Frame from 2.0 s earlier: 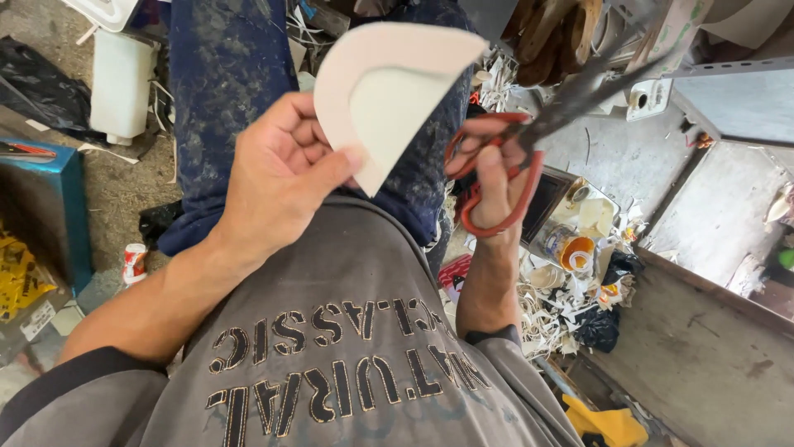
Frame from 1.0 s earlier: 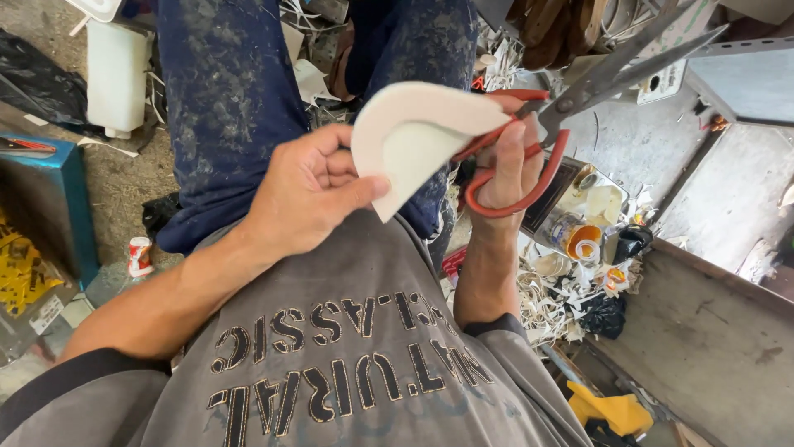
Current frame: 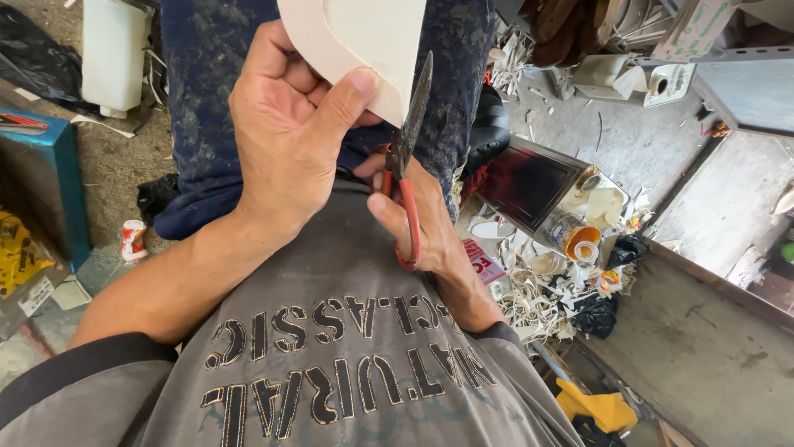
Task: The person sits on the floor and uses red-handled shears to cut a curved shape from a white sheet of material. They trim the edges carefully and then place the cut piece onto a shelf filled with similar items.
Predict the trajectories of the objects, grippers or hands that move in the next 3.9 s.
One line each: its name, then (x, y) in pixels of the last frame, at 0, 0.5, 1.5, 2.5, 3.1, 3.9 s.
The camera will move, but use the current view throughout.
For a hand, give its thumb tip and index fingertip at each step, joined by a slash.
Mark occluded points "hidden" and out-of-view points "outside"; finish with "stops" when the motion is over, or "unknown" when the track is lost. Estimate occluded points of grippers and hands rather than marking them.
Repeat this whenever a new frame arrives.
red-handled shears: (401, 158) (403, 166) (405, 185) (399, 182) (401, 191) (438, 184)
pale pink U-shaped template: (316, 40) (331, 42) (386, 43) (373, 53) (310, 51) (368, 44)
white sheet piece cut to a curve: (376, 31) (395, 40) (427, 93) (414, 96) (368, 47) (408, 83)
left hand: (365, 82)/(330, 47) (375, 97)/(350, 55) (384, 140)/(385, 64) (375, 138)/(371, 82) (323, 71)/(302, 59) (359, 112)/(345, 90)
right hand: (373, 198)/(360, 179) (375, 201)/(371, 199) (383, 221)/(385, 223) (385, 210)/(408, 224) (394, 231)/(390, 218) (383, 181)/(412, 148)

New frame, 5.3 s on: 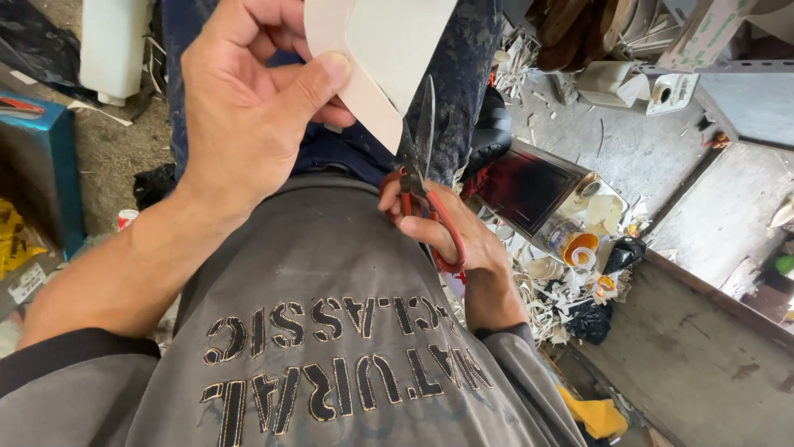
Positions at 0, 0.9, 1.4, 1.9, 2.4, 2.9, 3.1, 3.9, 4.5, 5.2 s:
red-handled shears: (416, 180) (412, 183) (419, 183) (424, 177) (425, 177) (426, 178) (426, 181) (432, 207) (421, 215) (403, 201)
pale pink U-shaped template: (329, 31) (369, 32) (366, 57) (357, 61) (354, 66) (362, 74) (360, 78) (364, 93) (367, 96) (375, 92)
white sheet piece cut to a curve: (397, 40) (434, 68) (420, 95) (407, 93) (405, 94) (410, 100) (408, 103) (411, 114) (417, 115) (426, 111)
left hand: (342, 62)/(311, 29) (366, 101)/(338, 77) (364, 123)/(331, 111) (365, 126)/(330, 117) (363, 129)/(329, 122) (372, 136)/(340, 128) (371, 138)/(340, 132) (372, 146)/(350, 141) (372, 151)/(353, 144) (377, 146)/(358, 140)
right hand: (400, 223)/(383, 212) (389, 207)/(371, 194) (397, 214)/(407, 203) (410, 200)/(437, 197) (407, 195)/(437, 194) (396, 198)/(418, 194) (399, 197)/(431, 194) (395, 213)/(409, 214) (388, 216)/(397, 220) (375, 198)/(394, 212)

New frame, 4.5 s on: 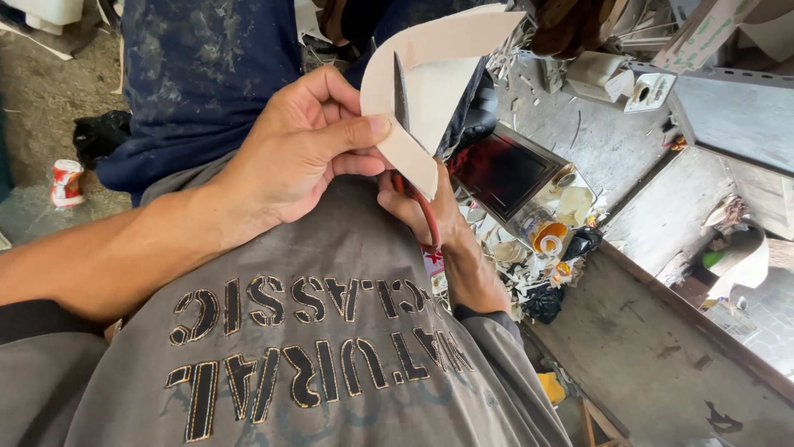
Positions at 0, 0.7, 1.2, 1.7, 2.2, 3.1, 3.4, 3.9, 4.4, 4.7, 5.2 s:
red-handled shears: (419, 199) (404, 183) (482, 141) (486, 115) (508, 129) (429, 186) (420, 191) (409, 189) (409, 186) (414, 184) (404, 186)
pale pink U-shaped template: (382, 65) (392, 61) (366, 30) (371, 65) (354, 54) (398, 89) (387, 101) (382, 112) (384, 122) (387, 124) (387, 142)
white sheet piece cut to a curve: (435, 93) (444, 89) (419, 10) (412, 67) (413, 45) (456, 98) (440, 102) (438, 108) (436, 105) (441, 104) (434, 105)
left hand: (382, 128)/(361, 117) (387, 122)/(366, 113) (382, 50)/(347, 46) (372, 77)/(375, 58) (358, 59)/(350, 37) (400, 109)/(374, 94) (392, 116)/(364, 104) (390, 120)/(362, 109) (389, 127)/(365, 118) (393, 122)/(367, 115) (384, 125)/(364, 117)
right hand: (385, 197)/(395, 202) (374, 177)/(392, 194) (425, 161)/(427, 127) (419, 124)/(425, 118) (450, 141)/(441, 129) (394, 206)/(382, 176) (388, 198)/(386, 185) (380, 197)/(382, 197) (377, 192)/(376, 187) (380, 196)/(380, 188) (377, 193)/(392, 205)

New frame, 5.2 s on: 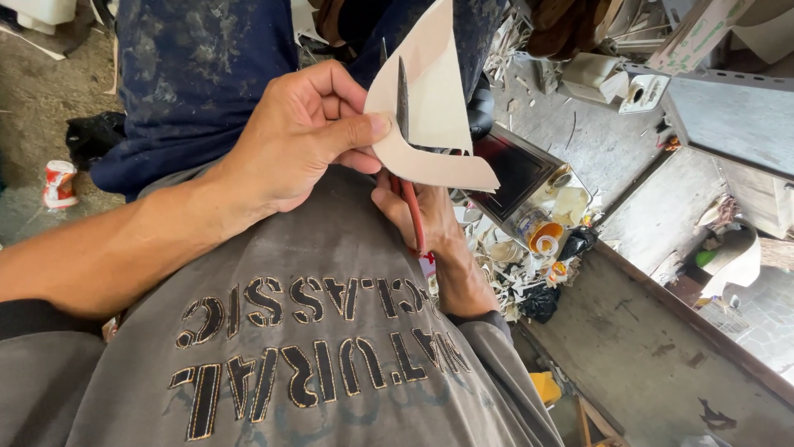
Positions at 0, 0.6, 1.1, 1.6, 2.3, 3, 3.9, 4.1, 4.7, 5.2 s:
red-handled shears: (406, 186) (405, 185) (468, 133) (501, 128) (422, 170) (526, 155) (476, 147) (412, 175) (428, 179) (411, 179)
pale pink U-shaped template: (390, 143) (401, 150) (401, 85) (397, 121) (415, 139) (354, 234) (349, 157) (381, 94) (398, 143) (405, 149)
white sheet piece cut to a curve: (437, 106) (442, 100) (432, 24) (423, 63) (453, 79) (401, 225) (385, 97) (417, 8) (424, 75) (445, 86)
left hand: (387, 125)/(367, 118) (389, 125)/(371, 118) (379, 61)/(357, 60) (371, 71)/(363, 59) (393, 78)/(370, 65) (398, 184)/(401, 183) (334, 102)/(318, 77) (343, 25)/outside (368, 86)/(337, 65) (382, 102)/(353, 86)
right hand: (379, 193)/(394, 206) (377, 184)/(387, 185) (418, 154)/(415, 126) (433, 127)/(424, 137) (389, 189)/(380, 177) (468, 190)/(450, 162) (437, 180)/(420, 152) (394, 214)/(371, 188) (405, 217)/(372, 185) (383, 202)/(369, 178)

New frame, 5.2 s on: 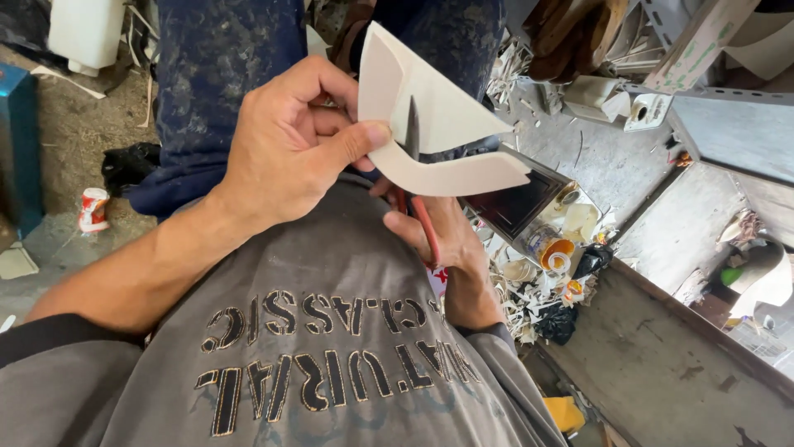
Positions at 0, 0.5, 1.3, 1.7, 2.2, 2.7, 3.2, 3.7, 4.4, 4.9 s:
red-handled shears: (413, 199) (408, 203) (403, 201) (404, 195) (410, 176) (417, 168) (412, 170) (403, 178) (508, 156) (513, 150)
pale pink U-shaped template: (403, 171) (404, 183) (411, 186) (417, 186) (419, 194) (408, 194) (396, 212) (382, 230) (364, 189) (401, 120)
white sheet piece cut to a curve: (437, 114) (435, 128) (433, 127) (437, 125) (442, 129) (443, 135) (442, 152) (433, 157) (369, 184) (364, 143)
left hand: (381, 131)/(355, 118) (387, 142)/(355, 133) (392, 146)/(361, 141) (398, 148)/(373, 145) (399, 155)/(374, 150) (392, 155)/(368, 142) (386, 168)/(365, 152) (380, 190)/(362, 175) (358, 153)/(337, 135) (351, 115)/(368, 114)
right hand: (387, 220)/(374, 199) (375, 221)/(365, 196) (373, 210)/(387, 217) (375, 199)/(377, 182) (372, 187)/(371, 194) (396, 213)/(392, 222) (391, 219)/(385, 220) (389, 205)/(409, 213) (487, 194)/(437, 156) (470, 142)/(461, 145)

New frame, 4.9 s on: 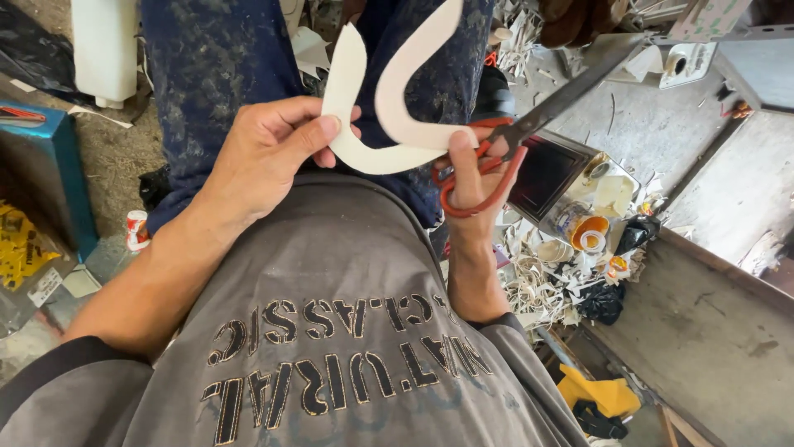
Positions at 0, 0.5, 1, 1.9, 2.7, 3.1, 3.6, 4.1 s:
red-handled shears: (511, 137) (509, 130) (510, 108) (437, 170) (436, 182) (424, 187) stops
pale pink U-shaped template: (392, 118) (402, 159) stops
white sheet piece cut to a curve: (350, 149) (315, 95) outside outside stops
left hand: (336, 122)/(356, 117) (293, 61)/(306, 50) outside outside (128, 50)/(126, 33) (149, 43)/(145, 26) (129, 30)/(119, 10) outside
right hand: (464, 134)/(457, 136) (475, 136)/(477, 144) (498, 122)/(505, 122) (444, 193)/(456, 172) (427, 208)/(434, 185) outside outside (350, 86)/(345, 60)

